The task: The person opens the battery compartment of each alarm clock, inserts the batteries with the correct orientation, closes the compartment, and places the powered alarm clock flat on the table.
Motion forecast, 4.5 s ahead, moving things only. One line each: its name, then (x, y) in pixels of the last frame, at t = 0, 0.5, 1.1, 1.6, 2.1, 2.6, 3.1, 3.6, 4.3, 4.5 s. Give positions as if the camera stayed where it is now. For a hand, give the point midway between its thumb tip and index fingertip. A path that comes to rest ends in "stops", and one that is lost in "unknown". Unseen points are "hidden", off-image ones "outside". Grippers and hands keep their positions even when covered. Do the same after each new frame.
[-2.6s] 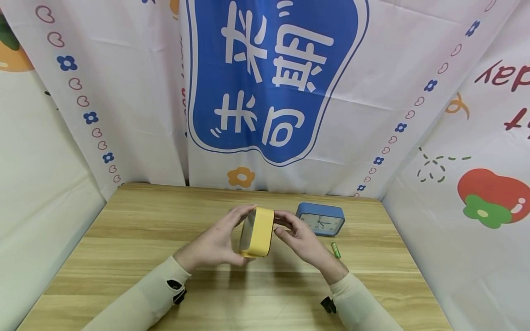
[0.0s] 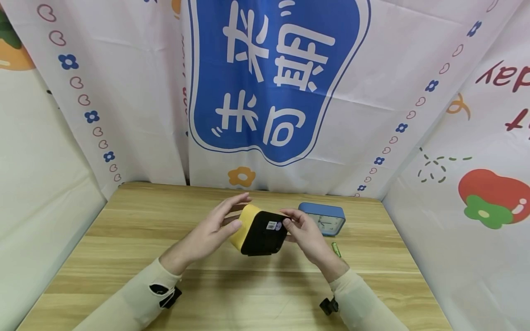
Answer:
yellow alarm clock with black back: (259, 231) (261, 233) (261, 235) (260, 239) (258, 246) (257, 252) (255, 253) (252, 254) stops
left hand: (240, 207) (238, 212) (236, 219) (234, 222) (234, 227) (232, 235) (230, 237) (227, 237) (233, 243) (233, 249)
right hand: (274, 216) (273, 217) (273, 219) (272, 223) (272, 227) (272, 228) (271, 229) (269, 231) (260, 238) (257, 240)

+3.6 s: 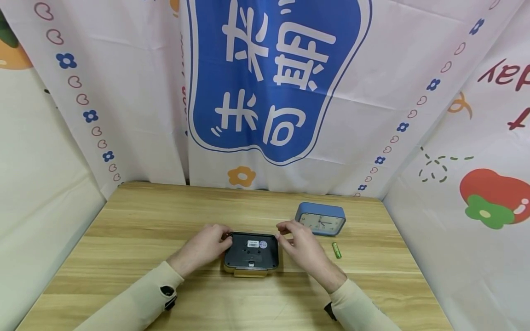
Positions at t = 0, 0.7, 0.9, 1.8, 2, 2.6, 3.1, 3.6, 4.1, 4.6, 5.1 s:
black battery compartment cover: (252, 258) (252, 258) (252, 258) (252, 258) (252, 258) (251, 257) (248, 257) (247, 255) (245, 254) (245, 250) (251, 244)
left hand: (226, 237) (233, 243) (233, 249) stops
right hand: (269, 231) (260, 238) (257, 240) (246, 255) (246, 257) (247, 259) (247, 259) (249, 258) (250, 257) (249, 253) (255, 247)

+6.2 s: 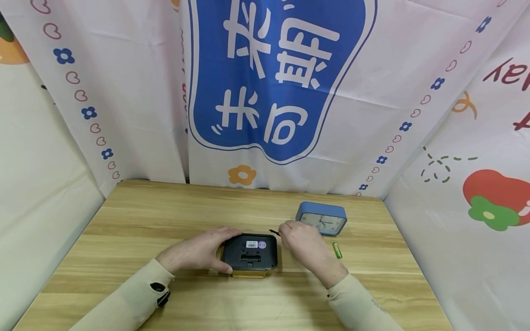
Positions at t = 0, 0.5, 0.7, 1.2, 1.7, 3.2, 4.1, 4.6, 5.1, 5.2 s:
black battery compartment cover: (276, 233) (285, 236) (287, 237) (292, 237) (292, 239) (295, 243) stops
right hand: (274, 232) (286, 236) (289, 238) (293, 237) (292, 240) (306, 239) (326, 243) (327, 246) (319, 244) (317, 243)

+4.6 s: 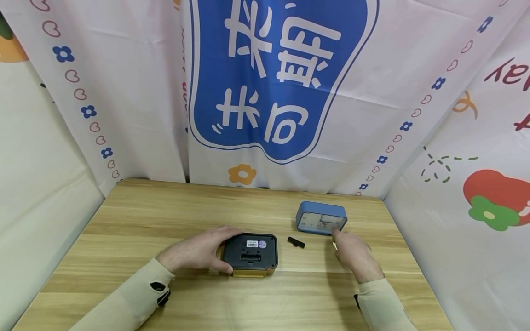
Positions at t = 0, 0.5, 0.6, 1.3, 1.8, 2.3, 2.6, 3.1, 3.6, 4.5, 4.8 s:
green battery: (335, 246) (331, 245) (329, 244) (324, 236) (315, 233) (294, 237) (285, 240) (278, 244) (268, 247) (254, 256) (250, 256)
right hand: (328, 246) (319, 243) (317, 242) (313, 234) (305, 233) (286, 237) (279, 240) (273, 245) (263, 248) (248, 256) (245, 257)

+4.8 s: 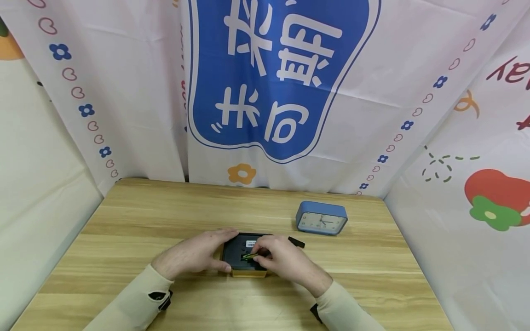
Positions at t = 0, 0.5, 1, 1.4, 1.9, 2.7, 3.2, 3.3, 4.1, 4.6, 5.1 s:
right hand: (245, 257) (245, 257) (245, 258) (245, 260) (246, 260) (250, 263) (253, 263) (253, 263) (255, 257) (270, 243) (282, 242)

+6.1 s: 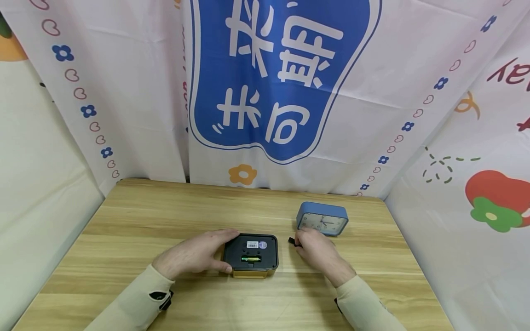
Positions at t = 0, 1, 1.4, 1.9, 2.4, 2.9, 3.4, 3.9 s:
black battery compartment cover: (294, 242) (288, 242) (283, 241) (276, 245) (268, 248) (262, 250) (256, 253) (254, 254)
right hand: (290, 247) (287, 245) (285, 245) (277, 247) (270, 251) (264, 253) (259, 255) (256, 255)

